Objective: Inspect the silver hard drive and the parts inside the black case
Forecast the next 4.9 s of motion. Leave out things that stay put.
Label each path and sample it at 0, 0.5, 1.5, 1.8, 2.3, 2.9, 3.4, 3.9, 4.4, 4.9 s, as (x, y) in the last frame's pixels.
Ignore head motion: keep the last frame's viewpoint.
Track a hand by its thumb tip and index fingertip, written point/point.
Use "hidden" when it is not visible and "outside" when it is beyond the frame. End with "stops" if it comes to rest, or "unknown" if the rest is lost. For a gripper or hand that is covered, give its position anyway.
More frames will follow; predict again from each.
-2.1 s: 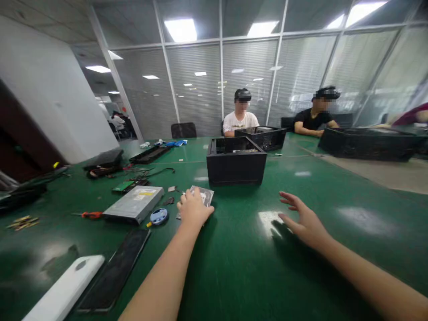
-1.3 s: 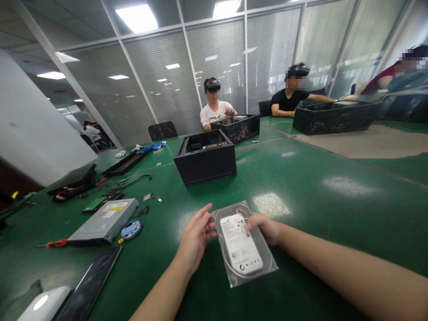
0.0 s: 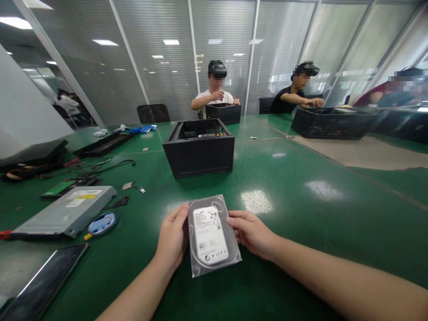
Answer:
silver hard drive: (213, 235) (210, 217) (216, 201) (215, 201) (216, 201) (222, 207) (218, 213) stops
left hand: (191, 207)/(195, 206) (195, 209)/(199, 204) (209, 226)/(209, 208) (207, 224)/(208, 205) (208, 226)/(207, 204) (216, 235)/(211, 206) (199, 214)/(203, 235) (202, 213)/(207, 218) (201, 222)/(208, 212) (204, 225)/(207, 211)
right hand: (225, 221)/(216, 219) (228, 227)/(218, 199) (237, 229)/(227, 192) (239, 228)/(226, 192) (238, 227)/(226, 191) (236, 199)/(228, 193) (233, 205)/(224, 198) (232, 210)/(222, 200) (237, 219)/(222, 201) (231, 224)/(221, 203)

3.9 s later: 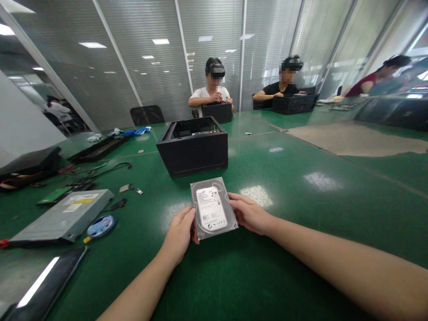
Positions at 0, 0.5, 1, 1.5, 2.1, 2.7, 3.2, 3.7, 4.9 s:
silver hard drive: (213, 208) (214, 208) (214, 208) (213, 208) (212, 209) (212, 209) (212, 209) (212, 210) (194, 219)
left hand: (198, 210)/(204, 215) (198, 219)/(205, 209) (201, 221)/(204, 207) (202, 214)/(204, 207) (204, 217)/(203, 211) (204, 217)/(203, 210) (202, 216)/(202, 210) (198, 214)/(203, 208) (172, 213)/(212, 209)
right hand: (228, 204)/(218, 196) (233, 213)/(217, 197) (227, 218)/(217, 199) (226, 218)/(216, 196) (226, 222)/(217, 196) (227, 222)/(216, 196) (226, 224)/(215, 199) (226, 223)/(216, 199) (226, 252)/(208, 224)

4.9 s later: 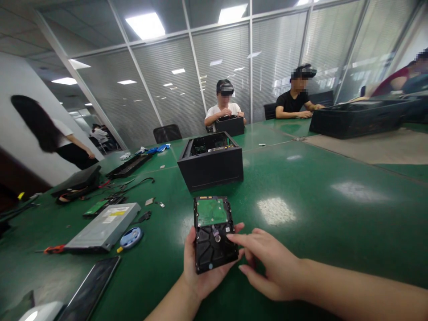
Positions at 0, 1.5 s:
silver hard drive: (215, 233) (176, 214)
left hand: (194, 226)/(232, 224) (185, 224)/(165, 209)
right hand: (248, 270)/(230, 239) (233, 215)/(228, 199)

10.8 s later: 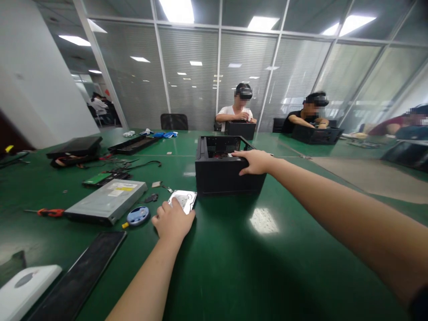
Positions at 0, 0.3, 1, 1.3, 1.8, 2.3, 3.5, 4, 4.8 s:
silver hard drive: (180, 203) (179, 203) (217, 206) (250, 220) (244, 230) (243, 224) (247, 222) stops
left hand: (192, 209)/(175, 200) (191, 207)/(174, 199) (221, 220)/(205, 198) (251, 240)/(243, 210) (233, 215)/(231, 216) (232, 216)/(229, 219) (238, 222)/(233, 208) (244, 225)/(228, 204) (244, 224)/(233, 204)
right hand: (241, 175)/(233, 153) (237, 171)/(232, 149) (259, 222)/(247, 220) (262, 231)/(249, 216) (262, 231)/(248, 221) (259, 219)/(249, 214) (264, 229)/(252, 212) (266, 230)/(253, 207) (265, 220)/(254, 210)

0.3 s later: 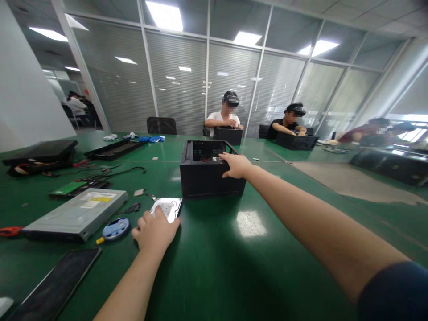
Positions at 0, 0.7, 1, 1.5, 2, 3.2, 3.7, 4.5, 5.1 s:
silver hard drive: (165, 212) (203, 214) (236, 227) (230, 237) (230, 231) (233, 229) (234, 225) (233, 227) (233, 228)
left hand: (177, 216)/(159, 208) (208, 228)/(192, 206) (237, 247)/(228, 217) (219, 223)/(218, 223) (218, 223)/(216, 227) (224, 230)/(219, 215) (230, 232)/(215, 211) (230, 231)/(219, 211) (231, 232)/(221, 212)
right hand: (224, 177)/(219, 155) (244, 229)/(233, 227) (246, 238)/(235, 223) (247, 238)/(234, 228) (244, 226)/(235, 220) (249, 235)/(238, 218) (251, 236)/(239, 213) (250, 226)/(240, 216) (253, 235)/(241, 218)

